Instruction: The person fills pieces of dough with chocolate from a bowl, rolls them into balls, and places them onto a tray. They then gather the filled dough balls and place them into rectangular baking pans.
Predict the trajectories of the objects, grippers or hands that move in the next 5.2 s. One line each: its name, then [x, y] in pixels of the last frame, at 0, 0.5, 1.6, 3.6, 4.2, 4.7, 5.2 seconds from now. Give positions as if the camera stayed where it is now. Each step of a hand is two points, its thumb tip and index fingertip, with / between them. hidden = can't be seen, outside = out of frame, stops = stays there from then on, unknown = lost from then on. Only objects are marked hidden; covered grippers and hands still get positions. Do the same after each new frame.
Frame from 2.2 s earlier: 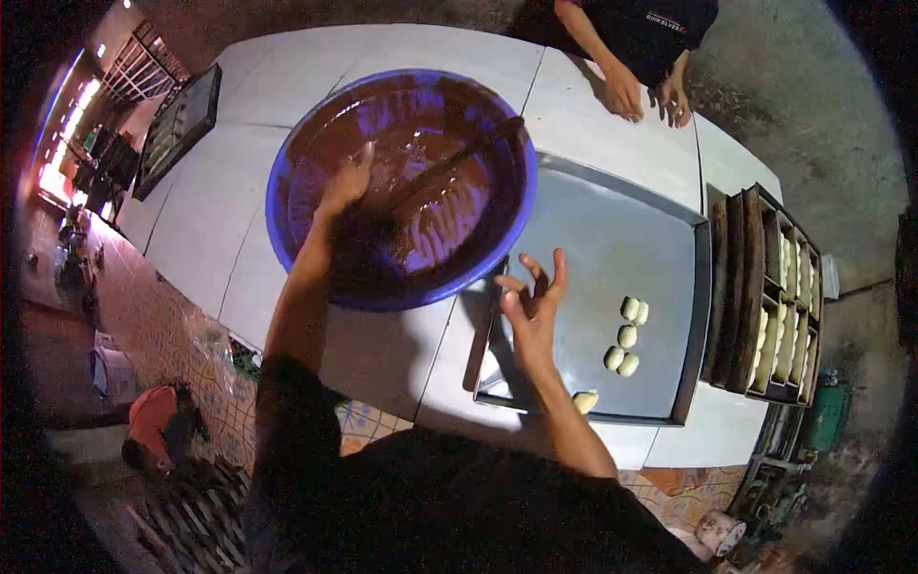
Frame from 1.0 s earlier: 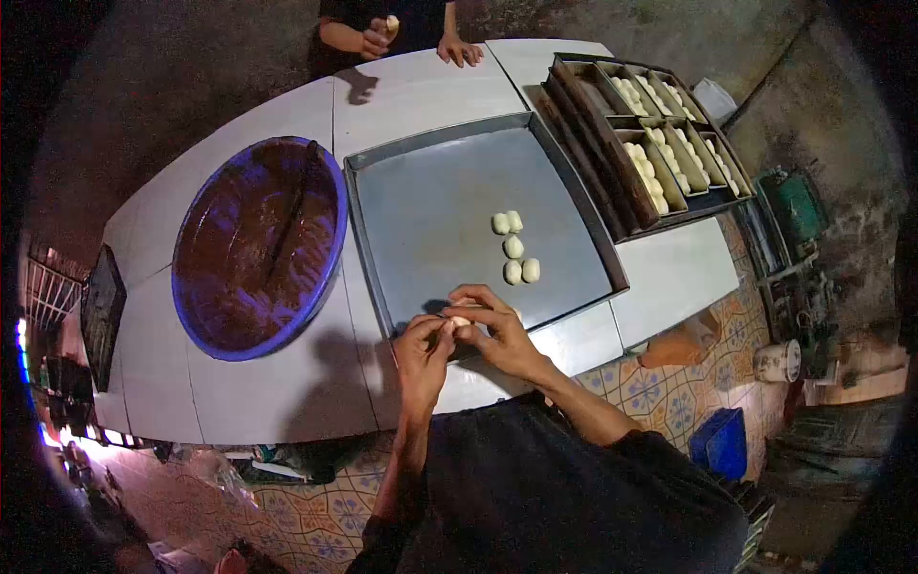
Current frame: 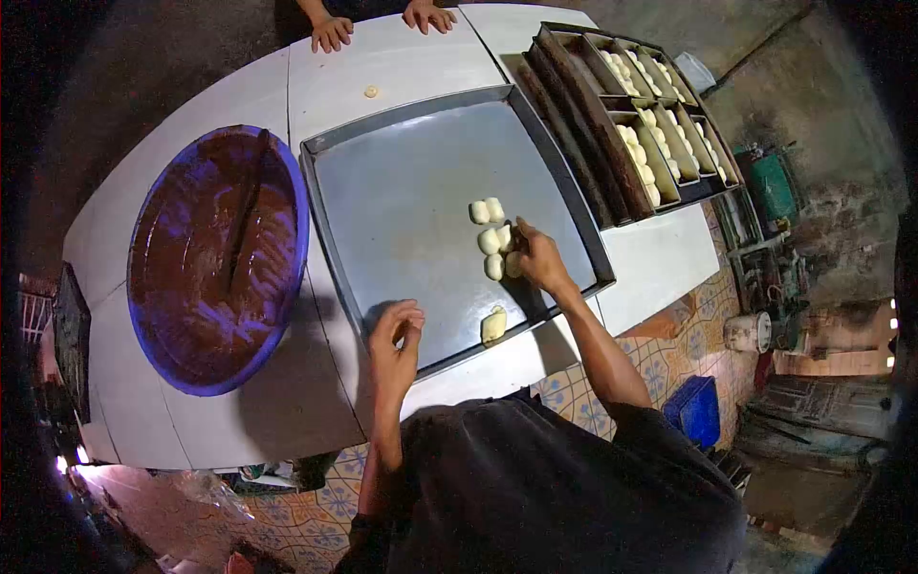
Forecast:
filled dough piece: [493, 326] [449, 331] [245, 226] [469, 185] [481, 178] stops
left hand: [417, 317]/[417, 303] [409, 342]/[408, 322] [270, 185]/[254, 196] [366, 320]/[359, 306] [370, 335]/[349, 311] [384, 324]/[367, 291] [396, 284]/[376, 254]
right hand: [524, 252]/[513, 218] [448, 338]/[441, 319] [343, 290]/[346, 233] [480, 193]/[485, 166] [534, 275]/[531, 263] [526, 278]/[530, 260] [500, 255]/[517, 207]

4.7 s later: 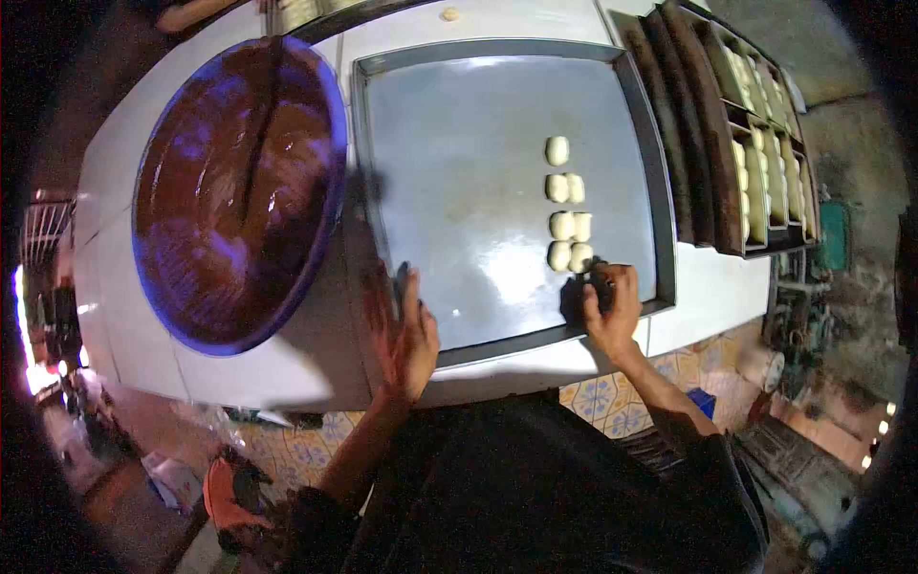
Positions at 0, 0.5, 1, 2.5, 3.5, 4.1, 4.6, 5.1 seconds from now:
large square metal tray: [509, 194] [515, 172] [522, 181] [526, 231] [527, 227] [524, 220] [527, 218] [532, 206]
left hand: [419, 303]/[406, 265] [443, 258]/[426, 219] [489, 263]/[467, 203] [489, 289]/[467, 252] [486, 289]/[465, 251] [486, 290]/[465, 253] [489, 290]/[469, 252] [493, 277]/[477, 237]
right hand: [593, 284]/[602, 265] [571, 249]/[606, 200] [553, 261]/[591, 195] [602, 295]/[628, 263] [592, 305]/[621, 266] [585, 308]/[595, 271] [606, 306]/[609, 273] [605, 306]/[621, 272]

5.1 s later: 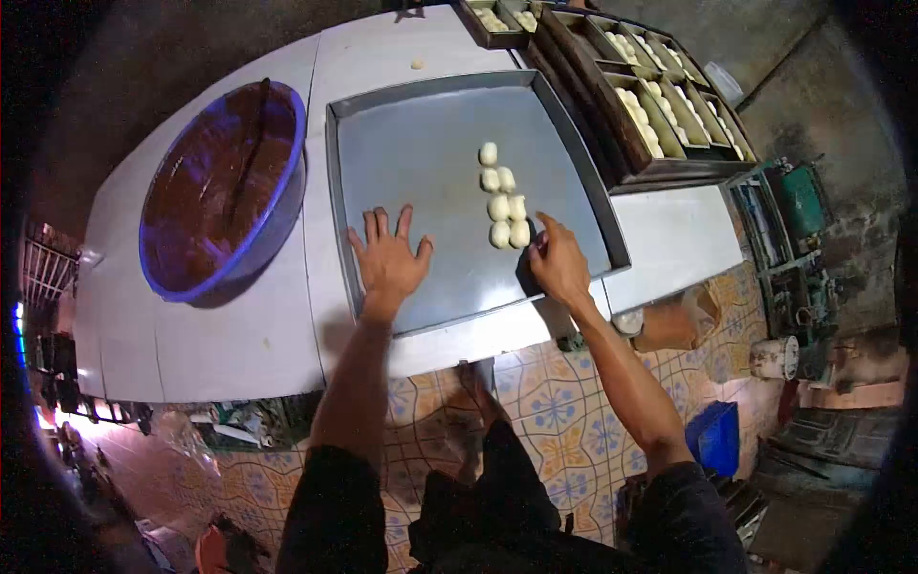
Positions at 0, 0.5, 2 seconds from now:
left hand: [423, 235]/[405, 202] [420, 207]/[399, 181] [420, 209]/[405, 195]
right hand: [535, 247]/[540, 211] [535, 227]/[536, 207] [568, 173]/[570, 158]

